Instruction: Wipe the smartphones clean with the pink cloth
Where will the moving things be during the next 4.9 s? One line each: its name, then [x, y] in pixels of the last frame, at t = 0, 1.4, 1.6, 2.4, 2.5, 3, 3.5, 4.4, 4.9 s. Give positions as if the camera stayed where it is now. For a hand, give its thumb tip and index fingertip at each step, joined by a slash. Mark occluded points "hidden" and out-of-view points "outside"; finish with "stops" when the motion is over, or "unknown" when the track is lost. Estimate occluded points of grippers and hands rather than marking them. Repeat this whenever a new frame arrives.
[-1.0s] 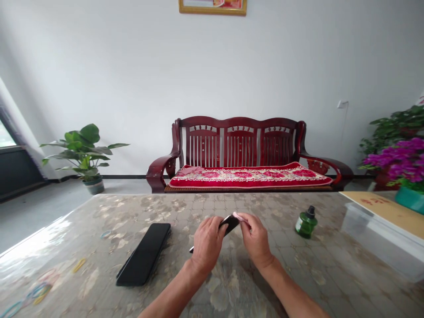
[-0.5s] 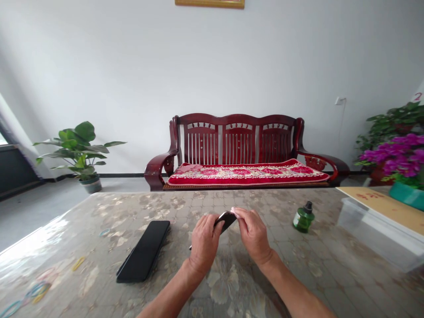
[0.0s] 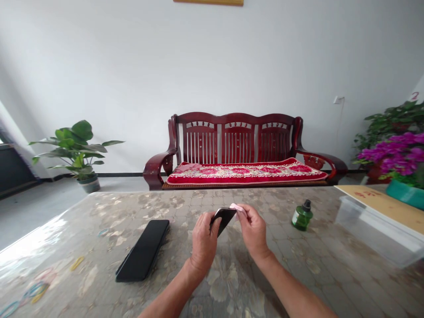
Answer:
silver smartphone: [221, 222] [219, 231] [221, 228] [206, 239] [204, 241] [213, 241] [224, 251] [230, 250] [230, 249]
small pink cloth: [236, 208] [232, 215] [229, 215] [219, 225] [215, 227] [231, 219] stops
left hand: [217, 218]/[219, 219] [221, 214]/[216, 218] [219, 216]/[216, 221] [197, 240]/[197, 242] [197, 242]/[197, 244] [205, 253]/[207, 247] [231, 282]/[231, 268] [230, 284]/[231, 271] [225, 283]/[231, 262]
right hand: [239, 209]/[235, 207] [229, 217]/[225, 214] [229, 216]/[224, 214] [225, 229]/[215, 224] [222, 232]/[211, 227] [235, 220]/[229, 219] [235, 222]/[230, 220] [234, 220]/[233, 217] [235, 220]/[233, 218]

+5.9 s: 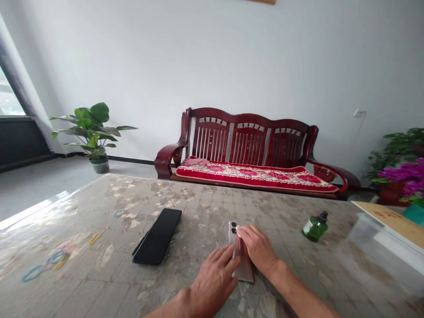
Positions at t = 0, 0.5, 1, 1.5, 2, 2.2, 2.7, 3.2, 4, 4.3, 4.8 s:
small pink cloth: [239, 231] [240, 236] [239, 227] [232, 222] [231, 231] [230, 226] [232, 233] [235, 234] [240, 238] [240, 238] [236, 239]
left hand: [234, 280]/[242, 263] [234, 278]/[242, 262] [234, 278]/[241, 262] [234, 278]/[241, 262] [233, 277]/[242, 260] [234, 278]/[242, 260] [235, 279]/[238, 274] stops
right hand: [242, 235]/[235, 234] [244, 239]/[236, 238] [244, 230]/[236, 231] [237, 224]/[230, 226] [235, 234]/[228, 236] [235, 233]/[228, 235] [237, 238]/[231, 243] [240, 238]/[233, 241] [244, 240]/[239, 246] [245, 241]/[238, 245] [241, 242]/[235, 248]

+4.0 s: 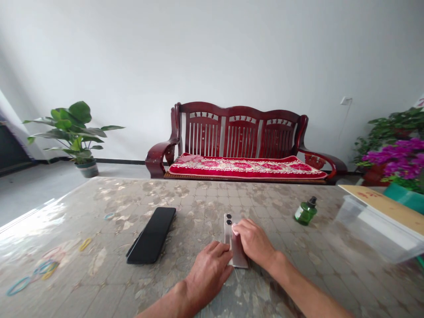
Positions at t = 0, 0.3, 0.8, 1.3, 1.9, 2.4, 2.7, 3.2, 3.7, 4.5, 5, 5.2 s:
small pink cloth: [235, 229] [235, 229] [231, 230] [228, 235] [236, 224] [239, 234] [238, 225] [231, 228] [223, 225] [229, 239] [235, 229] [235, 234]
right hand: [239, 231]/[235, 237] [239, 231]/[233, 236] [236, 233]/[231, 239] [233, 236]/[229, 243] [239, 228]/[234, 234] [245, 234]/[237, 239] [242, 229]/[237, 233] [236, 230]/[232, 237] [228, 228]/[223, 234] [234, 239]/[230, 246] [242, 231]/[234, 237] [243, 236]/[234, 241]

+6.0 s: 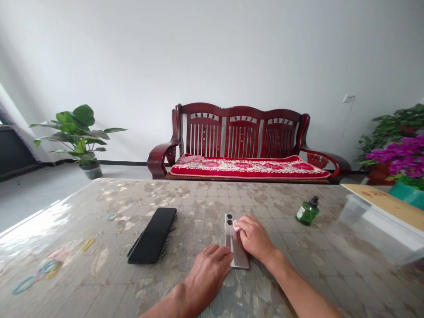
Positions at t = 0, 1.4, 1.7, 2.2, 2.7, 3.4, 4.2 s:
small pink cloth: [237, 225] [232, 238] [237, 226] [238, 225] [229, 231] [232, 237] [236, 241]
left hand: [231, 263]/[232, 266] [232, 263]/[232, 267] [231, 263]/[233, 265] [230, 265]/[231, 266] [231, 261]/[231, 268] [232, 262]/[230, 269] [223, 246]/[226, 255]
right hand: [243, 228]/[234, 231] [240, 237]/[233, 244] [243, 229]/[235, 233] [243, 228]/[236, 232] [234, 233]/[228, 238] [240, 239]/[234, 245] [244, 245]/[238, 250]

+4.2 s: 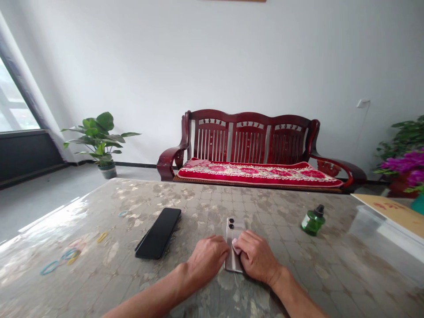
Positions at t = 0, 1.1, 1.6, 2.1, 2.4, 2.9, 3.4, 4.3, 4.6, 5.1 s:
silver smartphone: [235, 245] [230, 237] [233, 246] [238, 246] stops
small pink cloth: [236, 246] [237, 239] [238, 235] [238, 235] [237, 238] [238, 235] [238, 232] [234, 233] [234, 234] [235, 239]
left hand: [223, 250]/[226, 259] [226, 250]/[219, 233] [235, 287]/[236, 255] [226, 272]/[239, 265] [230, 269]/[242, 259] [224, 271]/[240, 263] [225, 270]/[239, 267] [226, 270]/[240, 264] stops
right hand: [244, 250]/[238, 255] [245, 241]/[237, 246] [245, 237]/[234, 237] [244, 237]/[234, 238] [244, 241]/[235, 243] [244, 235]/[237, 242] [241, 233]/[236, 236] [237, 235]/[233, 238] [237, 236]/[234, 242] [238, 242]/[234, 246]

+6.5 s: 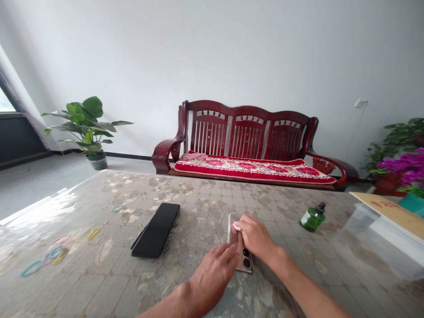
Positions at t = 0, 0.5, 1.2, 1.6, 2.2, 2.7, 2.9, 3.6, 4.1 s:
small pink cloth: [237, 225] [234, 230] [232, 224] [234, 233] [237, 210] [237, 207] stops
left hand: [228, 270]/[241, 262] [228, 269]/[243, 259] [228, 265]/[240, 259] [226, 264]/[241, 257] [244, 267]/[237, 241] [239, 274]/[237, 239] stops
right hand: [241, 226]/[236, 233] [239, 230]/[233, 237] [236, 225]/[230, 229] [240, 233]/[233, 239] [240, 212]/[233, 211] [241, 209]/[234, 206] [242, 209]/[234, 206] [239, 209]/[231, 206] [239, 207]/[233, 203]

